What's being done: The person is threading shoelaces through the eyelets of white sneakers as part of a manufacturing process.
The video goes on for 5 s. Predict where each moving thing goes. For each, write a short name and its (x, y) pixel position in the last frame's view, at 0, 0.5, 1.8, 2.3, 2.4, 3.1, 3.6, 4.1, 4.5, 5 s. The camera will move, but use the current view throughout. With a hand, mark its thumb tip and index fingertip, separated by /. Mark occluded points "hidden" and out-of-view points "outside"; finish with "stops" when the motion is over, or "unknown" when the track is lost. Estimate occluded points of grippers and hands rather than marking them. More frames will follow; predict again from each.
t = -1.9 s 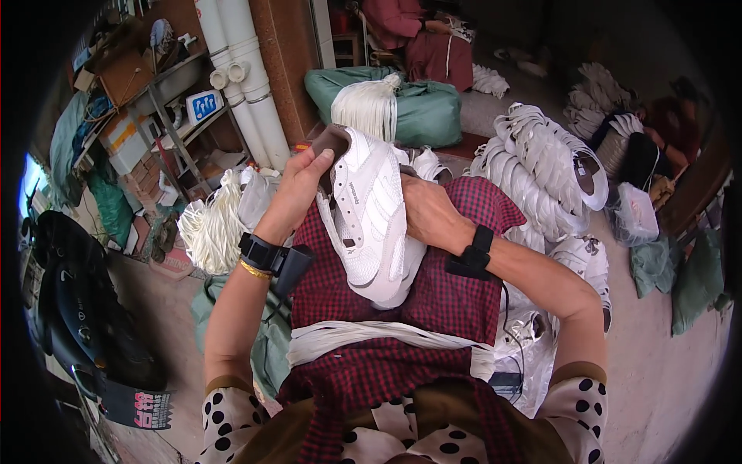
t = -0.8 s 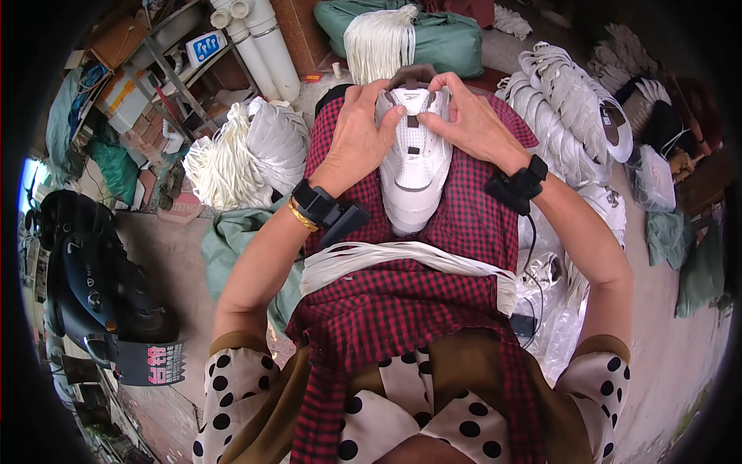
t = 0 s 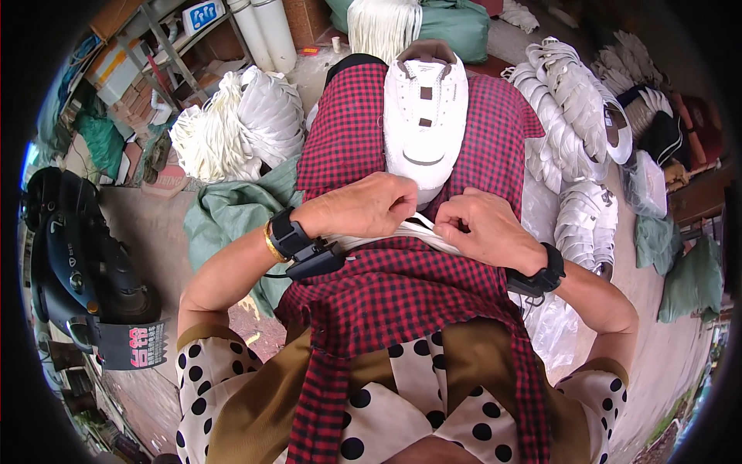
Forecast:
white flat shoelace: (422, 220) (455, 116) (447, 127) (455, 125) (454, 125) (456, 124) (455, 127) (451, 128) (446, 129) (433, 127)
left hand: (407, 210)/(404, 209) (317, 100)/(314, 148) (422, 133)/(424, 120) (420, 143)/(427, 121) (420, 143)/(427, 122) (418, 143)/(428, 121) (420, 144)/(428, 127) (418, 144)/(427, 125) (417, 141)/(420, 122) (416, 137)/(420, 122)
right hand: (444, 224)/(448, 225) (587, 142)/(591, 161) (439, 128)/(441, 130) (445, 126)/(450, 123) (444, 126)/(449, 123) (449, 127)/(454, 126) (447, 126)/(453, 126) (443, 130)/(448, 125) (445, 133)/(447, 127) (435, 133)/(439, 121)

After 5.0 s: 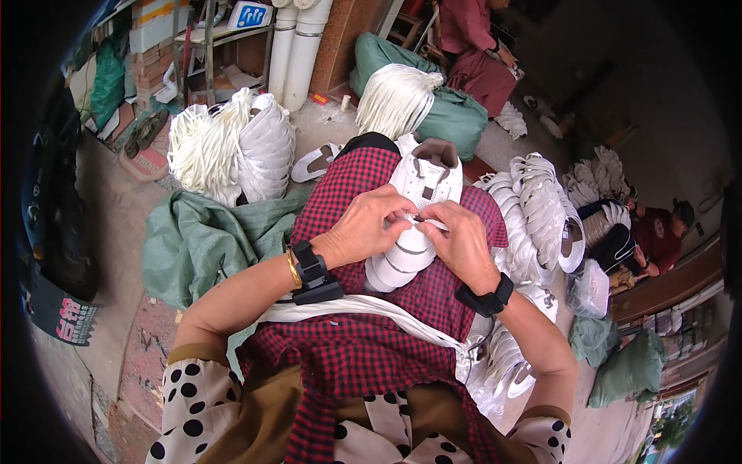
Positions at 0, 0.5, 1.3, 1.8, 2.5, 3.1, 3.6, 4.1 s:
white flat shoelace: (422, 220) (391, 209) (414, 223) (410, 214) (445, 228) (413, 213) (410, 210) (320, 217)
left hand: (405, 225)/(412, 213) (319, 184)/(317, 182) (373, 172)/(355, 140) (358, 169)/(343, 140) (565, 334)/(665, 219) unknown
right hand: (422, 226)/(429, 216) (423, 232)/(428, 220) (461, 212)/(470, 217) (465, 209)/(463, 215) (457, 208)/(455, 214) (460, 208)/(460, 214) (461, 208)/(460, 213) (472, 211)/(472, 216)

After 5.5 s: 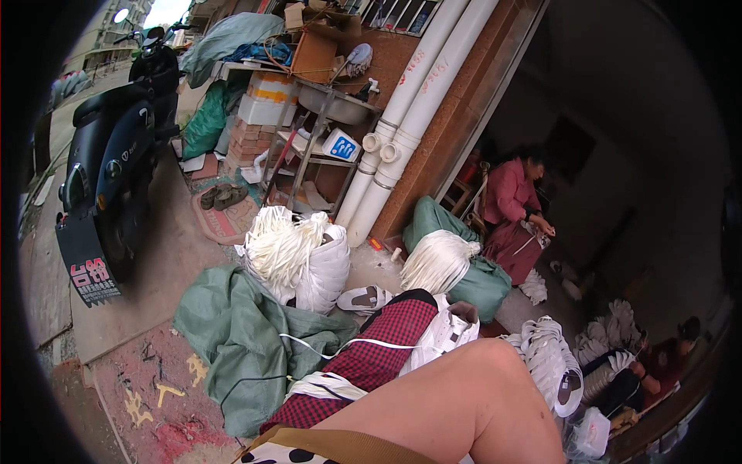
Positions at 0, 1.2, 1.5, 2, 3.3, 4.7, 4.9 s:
white flat shoelace: (365, 341) (433, 354) (442, 353) (436, 354) (452, 354) (438, 356) (437, 355)
left hand: (573, 416)/(563, 421) (432, 322)/(426, 322) (435, 339)/(428, 334) (407, 334)/(409, 326) (249, 206)/(251, 202) (429, 328)/(433, 327) (423, 345)/(428, 344)
right hand: (479, 361)/(479, 362) (462, 353)/(468, 368) (467, 355)/(469, 370) (457, 365)/(461, 371) (587, 420)/(589, 417) (454, 359)/(454, 360) (456, 362)/(456, 362)

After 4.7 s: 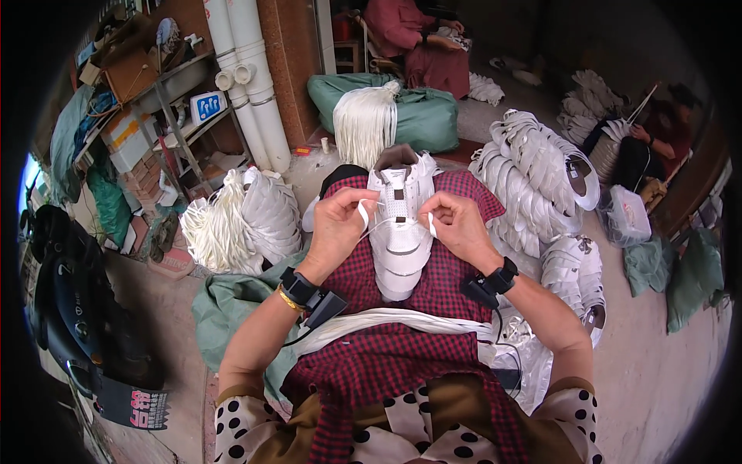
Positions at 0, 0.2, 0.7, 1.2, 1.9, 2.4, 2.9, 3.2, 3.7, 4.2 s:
left hand: (369, 201)/(374, 196) (378, 221)/(384, 217) (377, 225)/(380, 221) (378, 220)/(379, 216) (382, 220)/(396, 202) (375, 230)/(382, 220) (372, 233)/(378, 219) (372, 224)/(379, 217) (376, 221)/(370, 219) (386, 190)/(393, 186)
right hand: (423, 215)/(424, 215) (428, 217)/(428, 216) (426, 223)/(425, 215) (419, 220)/(416, 215) (426, 209)/(411, 205) (432, 233)/(422, 219) (423, 218)/(416, 219) (409, 223)/(414, 215) (395, 182)/(399, 192) (404, 187)/(399, 195)

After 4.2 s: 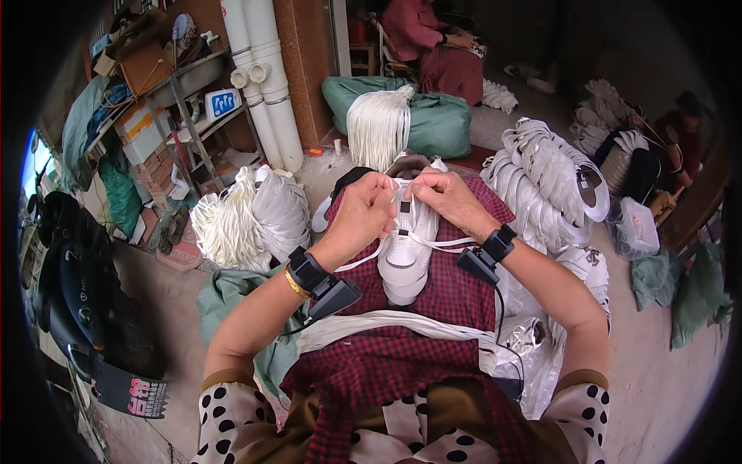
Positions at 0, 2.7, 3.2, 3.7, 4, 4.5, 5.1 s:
right hand: (415, 191)/(409, 199) (435, 253)/(429, 251) (473, 219)/(466, 212) (411, 136)/(414, 161) (422, 143)/(420, 166) (419, 149)/(417, 167) (418, 147)/(416, 166)

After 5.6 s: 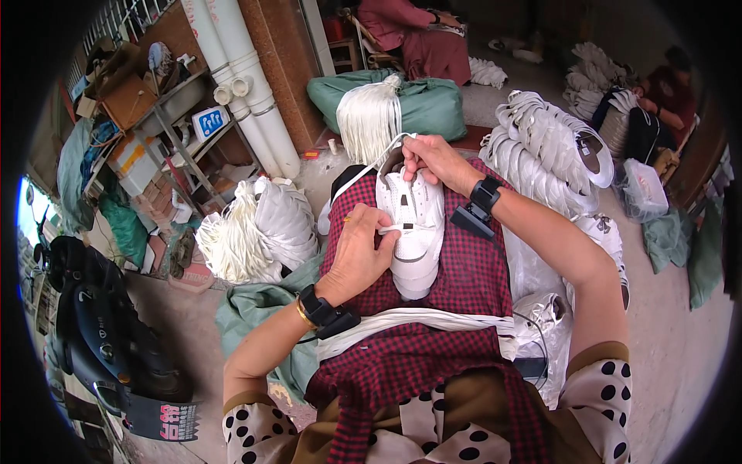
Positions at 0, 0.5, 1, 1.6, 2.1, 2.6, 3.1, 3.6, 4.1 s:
white flat shoelace: (407, 220) (409, 219) (409, 190) (380, 241) (410, 209) (416, 210) (410, 215) (410, 215) (402, 244)
left hand: (397, 236)/(388, 224) (399, 239)/(391, 226) (415, 274)/(426, 254) (398, 218)/(395, 213) (368, 169)/(377, 174) (261, 220)/(263, 215) (384, 222)/(388, 210) (237, 217)/(241, 210) (90, 256)/(88, 245)
right hand: (406, 141)/(407, 160) (407, 141)/(408, 160) (379, 58)/(387, 73) (371, 304)/(419, 325) (519, 42)/(520, 119) (552, 164)/(549, 167) (442, 216)/(436, 202) (574, 183)/(576, 179) (689, 170)/(689, 161)

